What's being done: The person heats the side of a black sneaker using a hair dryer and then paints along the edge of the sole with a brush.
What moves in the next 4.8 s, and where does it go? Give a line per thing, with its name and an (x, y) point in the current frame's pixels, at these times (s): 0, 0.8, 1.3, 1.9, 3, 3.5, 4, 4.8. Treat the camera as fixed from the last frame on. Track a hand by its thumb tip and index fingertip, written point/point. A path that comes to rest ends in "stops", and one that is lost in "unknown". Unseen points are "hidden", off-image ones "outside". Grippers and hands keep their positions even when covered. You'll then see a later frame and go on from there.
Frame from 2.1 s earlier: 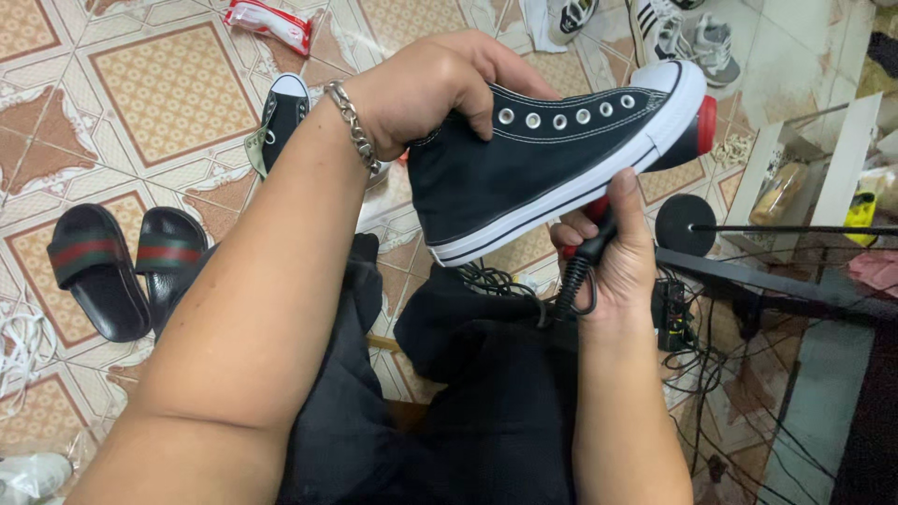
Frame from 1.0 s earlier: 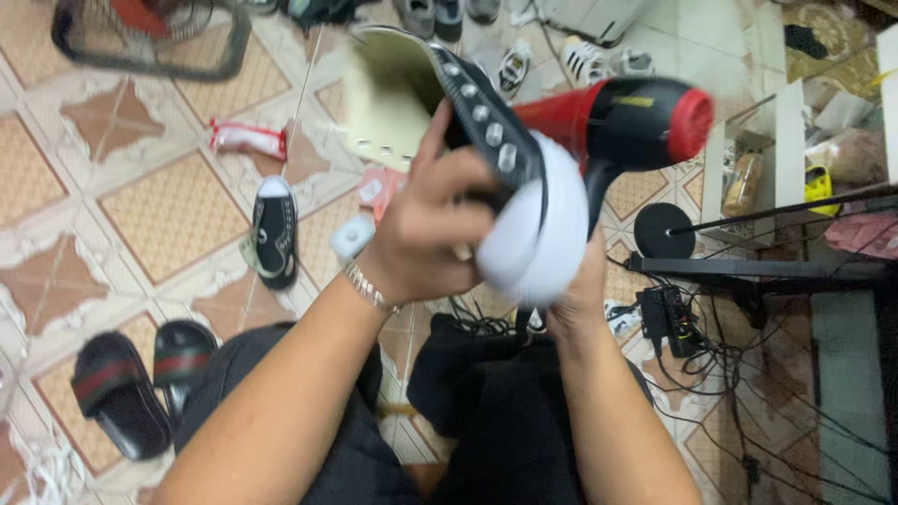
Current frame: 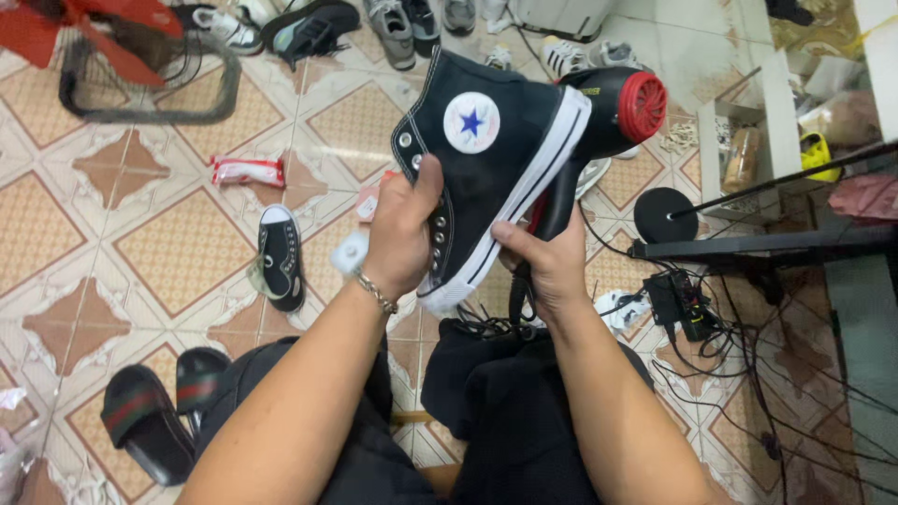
black high-top sneaker: (488, 175) (369, 142) (368, 140) (374, 140) (362, 137) (370, 143) (365, 145) (356, 148)
red and black hair dryer: (596, 119) (618, 105) (589, 127) (589, 127) (603, 120) (606, 123) (627, 119) (618, 125)
left hand: (428, 159)/(463, 176) (319, 105)/(336, 133) (312, 111)/(337, 130) (315, 107)/(341, 118) (328, 85)/(341, 95) (376, 129)/(355, 116) (314, 106)/(337, 108) (306, 123)/(312, 128)
right hand: (486, 222)/(533, 205) (567, 219)/(546, 226) (549, 238)/(535, 249) (551, 238)/(536, 250) (564, 238)/(544, 251) (564, 238)/(545, 251) (577, 237)/(556, 250) (568, 247)/(554, 253)

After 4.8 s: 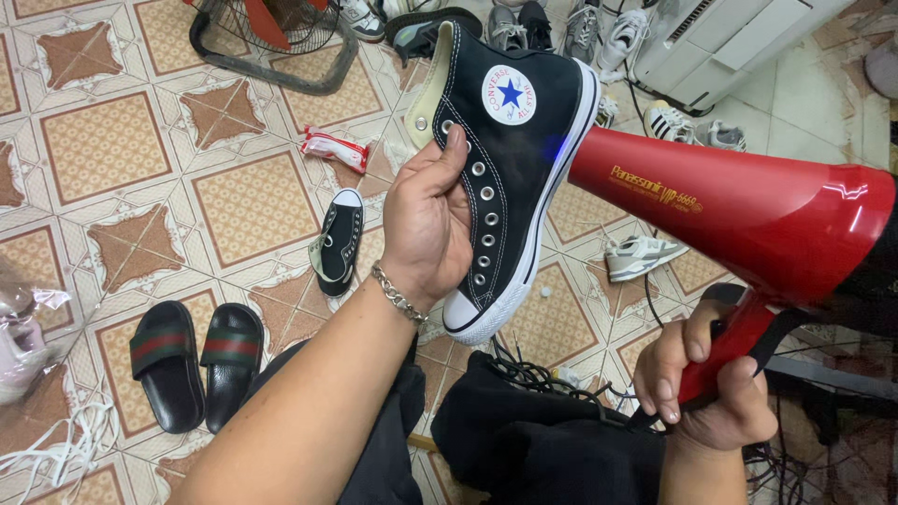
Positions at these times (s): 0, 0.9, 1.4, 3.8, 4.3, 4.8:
black high-top sneaker: (502, 175) (501, 175) (493, 186) hidden (511, 281) (534, 314)
red and black hair dryer: (793, 231) (809, 238) (820, 203) (572, 275) stops
left hand: (460, 135)/(466, 142) (461, 137)/(477, 125) (457, 143)/(468, 142) unknown
right hand: (741, 365)/(700, 357) (735, 375)/(691, 355) (772, 324)/(724, 269) (600, 427)/(603, 435) (590, 425)/(590, 437) (698, 408)/(684, 418)

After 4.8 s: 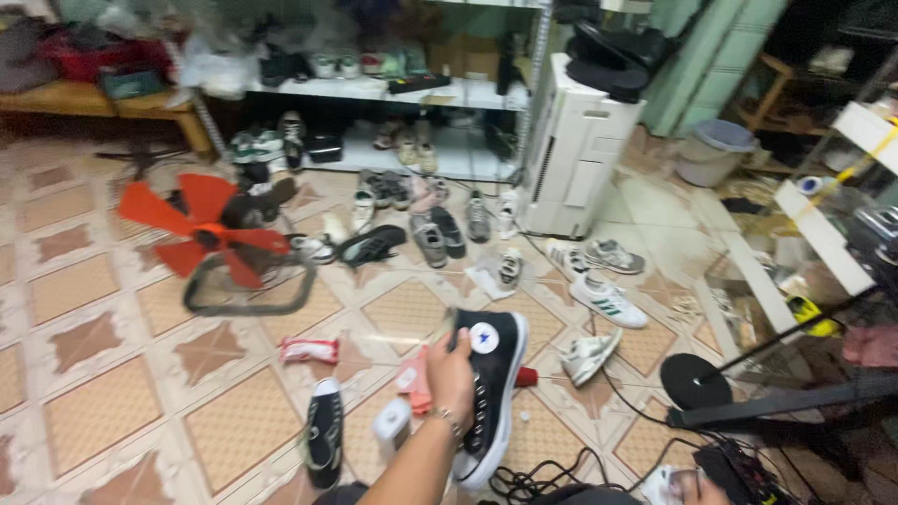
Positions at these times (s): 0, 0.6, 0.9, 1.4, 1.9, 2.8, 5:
black high-top sneaker: (484, 393) (486, 363) (510, 346) (497, 335) (485, 347) (486, 340) (482, 367)
thin blue paintbrush: hidden (543, 356) (556, 353) hidden hidden (535, 356) outside
left hand: (466, 331)/(475, 331) (459, 303)/(467, 300) (522, 335)/(510, 328) (501, 340)/(485, 329) (497, 353)/(469, 340) (489, 343)/(485, 339) (472, 351)/(462, 405)
right hand: (674, 448)/(676, 468) (509, 327)/(494, 328) (531, 323)/(524, 329) (504, 335)/(504, 334) (496, 344)/(493, 349) (542, 324)/(544, 319) outside

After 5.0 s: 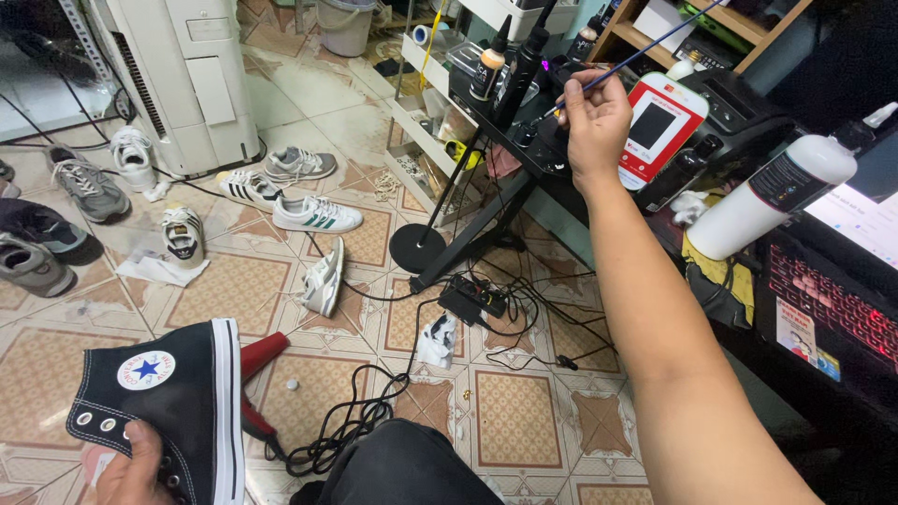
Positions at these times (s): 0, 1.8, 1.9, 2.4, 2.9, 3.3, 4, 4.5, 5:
black high-top sneaker: (171, 421) (191, 406) (187, 410) (129, 415) (130, 414) (125, 416) (125, 418) (125, 418) (115, 425)
thin blue paintbrush: (627, 62) (476, 204) (398, 272) (243, 326) (244, 338) (236, 349) (224, 363) stops
left hand: (138, 418)/(172, 484) (106, 390)/(179, 371) (100, 391)/(174, 375) (41, 404)/(128, 383) (63, 398)/(119, 391) (60, 400)/(114, 394) (58, 402)/(109, 398) (55, 405)/(107, 397) (48, 407)/(97, 412)
right hand: (570, 81)/(576, 79) (458, 192)/(452, 191) (354, 260)/(366, 263) (192, 345)/(217, 337) (200, 353)/(223, 348) (187, 364)/(217, 358) (165, 389)/(200, 377) stops

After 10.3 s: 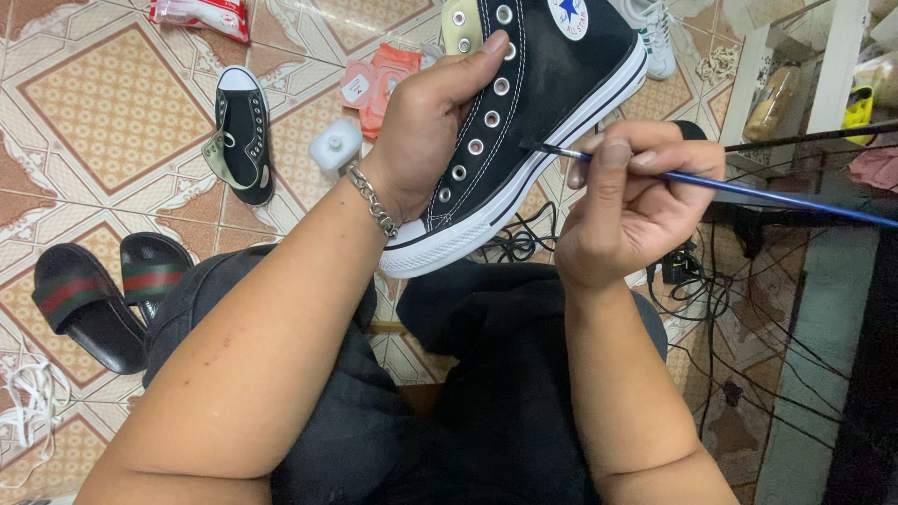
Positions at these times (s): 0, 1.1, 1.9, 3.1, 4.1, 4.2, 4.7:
thin blue paintbrush: (703, 181) (703, 191) (703, 191) (703, 192) (711, 193) (709, 196) (718, 193)
left hand: (500, 39)/(537, 75) (505, 42)/(538, 87) (506, 43)/(528, 91) (509, 47)/(504, 102) (494, 33)/(518, 83) (493, 32)/(517, 80) (490, 31)/(531, 74)

